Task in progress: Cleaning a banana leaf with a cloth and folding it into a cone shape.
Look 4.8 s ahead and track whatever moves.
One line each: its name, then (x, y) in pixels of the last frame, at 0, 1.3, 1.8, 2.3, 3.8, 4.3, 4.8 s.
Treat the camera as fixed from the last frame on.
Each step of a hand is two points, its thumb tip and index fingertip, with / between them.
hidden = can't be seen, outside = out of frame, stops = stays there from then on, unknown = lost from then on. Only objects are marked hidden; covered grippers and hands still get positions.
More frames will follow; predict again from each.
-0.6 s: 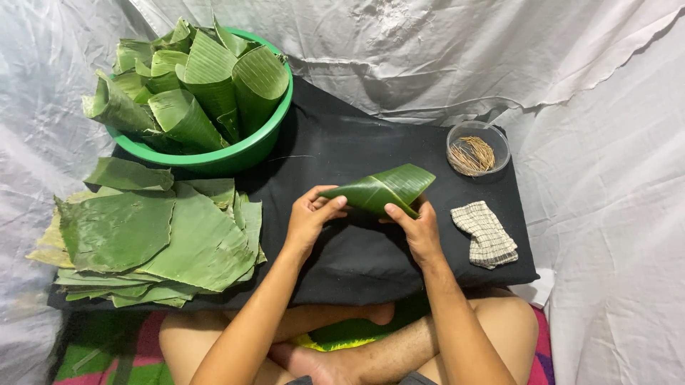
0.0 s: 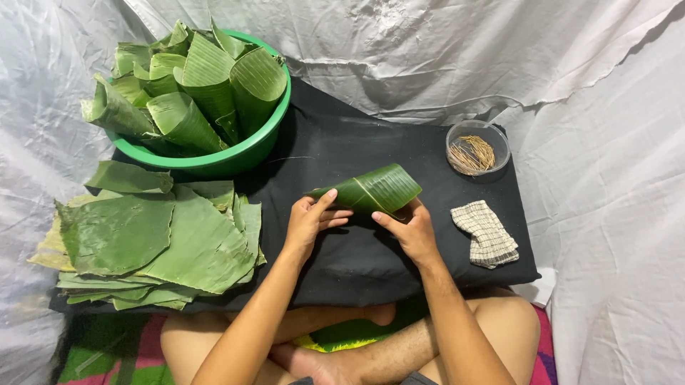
banana leaf cone: (374, 191) (357, 190) (356, 188) (347, 191) (362, 201) (373, 225) (361, 180)
left hand: (333, 192)/(332, 195) (332, 191)/(333, 183) (334, 197)/(332, 178) (344, 202)/(336, 188) (351, 210)/(354, 188) (346, 204)/(362, 201) (334, 195)/(334, 180)
right hand: (371, 218)/(388, 194) (388, 207)/(390, 199) (386, 210)/(386, 205) (364, 229)/(364, 221) (379, 209)/(378, 201) (413, 192)/(399, 198) (407, 194)/(397, 194)

